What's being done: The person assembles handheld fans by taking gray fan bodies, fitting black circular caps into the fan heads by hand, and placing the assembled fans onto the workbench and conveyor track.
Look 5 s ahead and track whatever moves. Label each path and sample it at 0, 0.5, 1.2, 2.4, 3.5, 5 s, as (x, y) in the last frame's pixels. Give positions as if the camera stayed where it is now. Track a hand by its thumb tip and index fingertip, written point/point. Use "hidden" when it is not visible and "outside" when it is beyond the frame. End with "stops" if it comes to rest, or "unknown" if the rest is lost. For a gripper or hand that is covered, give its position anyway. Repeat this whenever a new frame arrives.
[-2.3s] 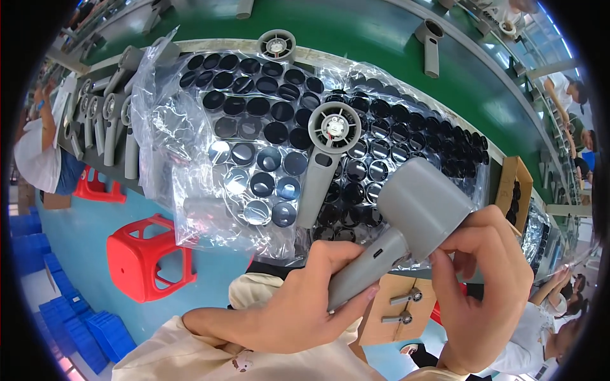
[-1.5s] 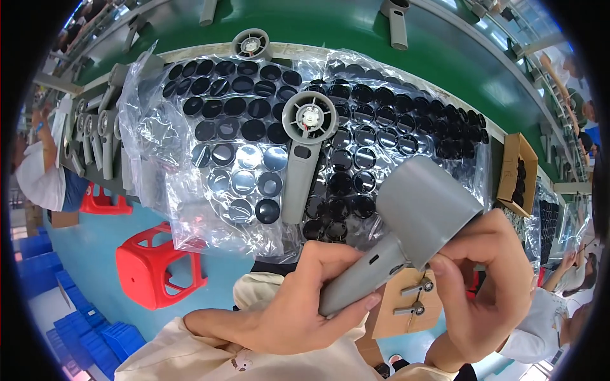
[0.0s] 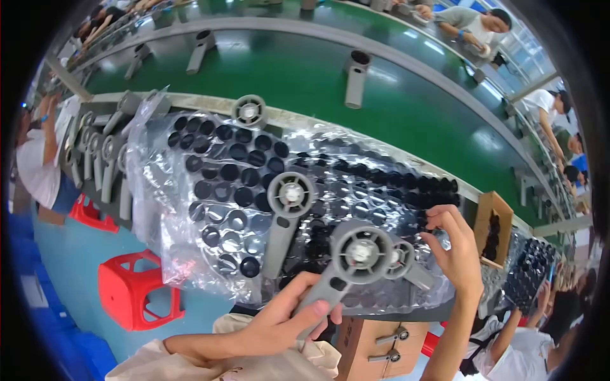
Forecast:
gray handheld fan body: (345, 271) (363, 285) (388, 305) (382, 302) (374, 303) (378, 310)
black circular cap: (426, 221) (448, 307) (436, 327) hidden hidden (445, 329)
left hand: (326, 312)/(335, 285) (353, 311)/(370, 296) (362, 351)/(374, 310) (360, 351)/(362, 306) (354, 352)/(357, 307) (352, 360)/(355, 308)
right hand: (428, 235)/(436, 226) (424, 331)/(455, 291) (396, 353)/(457, 307) (402, 327)/(435, 294) (389, 335)/(422, 297) (402, 351)/(476, 328)

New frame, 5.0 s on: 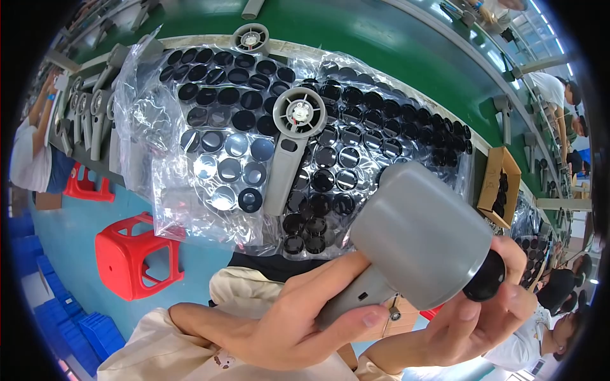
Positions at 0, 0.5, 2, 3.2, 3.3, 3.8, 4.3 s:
gray handheld fan body: (405, 252) (416, 257) (413, 259) (405, 258) (405, 259) (399, 255) (384, 237)
black circular cap: (484, 275) (482, 291) hidden hidden hidden hidden (432, 253)
left hand: (375, 316)/(377, 250) (375, 315)/(386, 270) (386, 315)/(384, 275) (380, 314)/(379, 260) (380, 316)/(380, 259) (371, 314)/(369, 256) (372, 297)/(380, 251)
right hand: (434, 304)/(518, 275) (427, 300)/(495, 264) (431, 289)/(490, 248) (429, 286)/(483, 254) (428, 288)/(482, 255) (426, 293)/(469, 258) (425, 288)/(465, 223)

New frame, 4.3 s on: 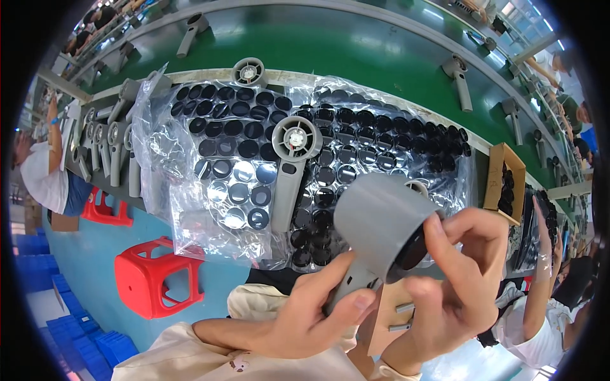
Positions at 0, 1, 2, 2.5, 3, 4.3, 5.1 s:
gray handheld fan body: (376, 243) (414, 282) (410, 288) (400, 260) (391, 255) (422, 273) (461, 267)
black circular cap: (412, 251) (424, 299) (403, 298) (379, 252) (362, 252) (396, 268) hidden
left hand: (368, 298)/(375, 256) (402, 312)/(395, 225) (383, 318)/(403, 286) (368, 274)/(376, 231) (350, 266)/(358, 237) (387, 283)/(400, 245) (412, 276)/(431, 244)
right hand: (408, 283)/(442, 220) (474, 312)/(440, 226) (416, 346)/(459, 241) (362, 296)/(445, 234) (369, 281)/(412, 238) (397, 286)/(446, 255) (443, 280)/(490, 252)

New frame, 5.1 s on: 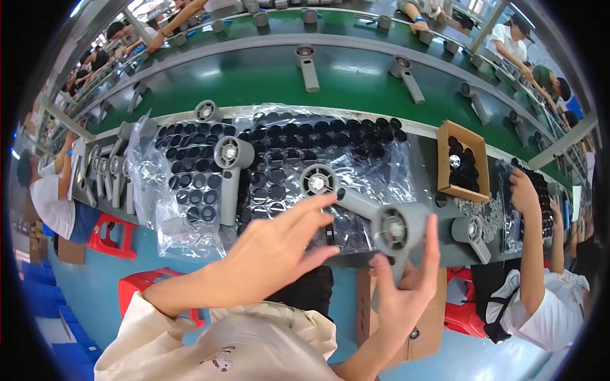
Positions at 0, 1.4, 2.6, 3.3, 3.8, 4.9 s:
gray handheld fan body: (398, 243) (203, 221) (211, 200) (221, 186) (215, 182) (210, 183)
black circular cap: hidden hidden (279, 167) (278, 186) (251, 189) (220, 179)
left hand: (326, 247)/(332, 211) (166, 198)/(215, 194) (185, 173)/(233, 174) (183, 172)/(242, 165) (180, 179)/(235, 165) (172, 174)/(240, 156)
right hand: (382, 259)/(431, 221) (331, 147)/(332, 136) (270, 186)/(287, 164) (270, 217)/(291, 148) (247, 223)/(254, 161) (213, 201)/(252, 151)

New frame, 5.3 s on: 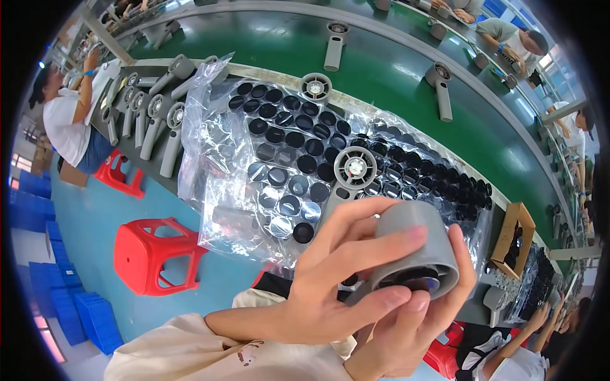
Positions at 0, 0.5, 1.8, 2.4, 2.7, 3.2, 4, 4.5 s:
gray handheld fan body: (405, 257) (400, 265) (409, 276) (406, 302) (405, 290) (443, 298) (405, 308) (392, 313)
gray handheld fan body: (335, 45) (335, 45) (335, 45) (335, 45) (335, 45) (271, 33) (266, 66) (224, 44)
black circular cap: (416, 281) (399, 296) (412, 294) hidden hidden hidden hidden hidden
left hand: (398, 302)/(403, 218) (396, 320)/(397, 249) (391, 307)/(408, 247) (390, 339)/(425, 294) (391, 312)/(412, 268) (292, 29)/(278, 23) (248, 81)/(261, 60) (221, 75)/(212, 59)
right hand: (423, 292)/(447, 233) (422, 312)/(449, 249) (416, 298)/(454, 238) (426, 349)/(455, 258) (417, 316)/(439, 243) (483, 307)/(473, 257) (434, 313)/(430, 276) (421, 318)/(420, 283)

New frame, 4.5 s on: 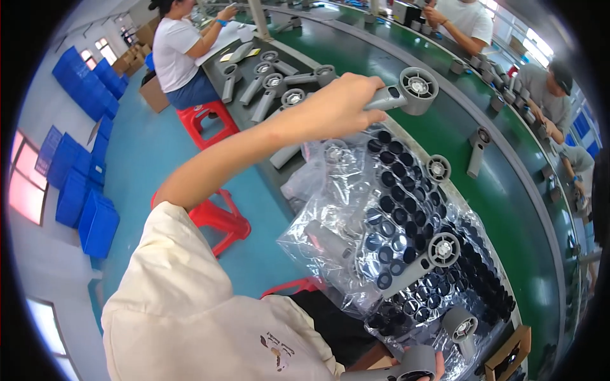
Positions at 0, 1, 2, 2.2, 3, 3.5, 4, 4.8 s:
gray handheld fan body: (408, 368) (426, 360) (444, 352) (454, 364) (477, 339) (461, 333) (463, 343) (427, 353)
gray handheld fan body: (398, 95) (363, 123) stops
black circular cap: hidden (425, 373) (462, 358) (460, 364) outside outside (456, 378) (439, 340)
left hand: (383, 119)/(378, 98) (415, 217)/(424, 180) (440, 368)/(471, 320) outside outside/(475, 320) outside/(480, 320) (457, 374)/(468, 302) (289, 370)/(277, 347)
right hand: (432, 377)/(437, 353) (454, 374)/(458, 335) (460, 364)/(480, 327) (464, 373)/(492, 337) outside/(482, 371) outside/(477, 366) outside/(508, 349) (409, 356)/(399, 337)

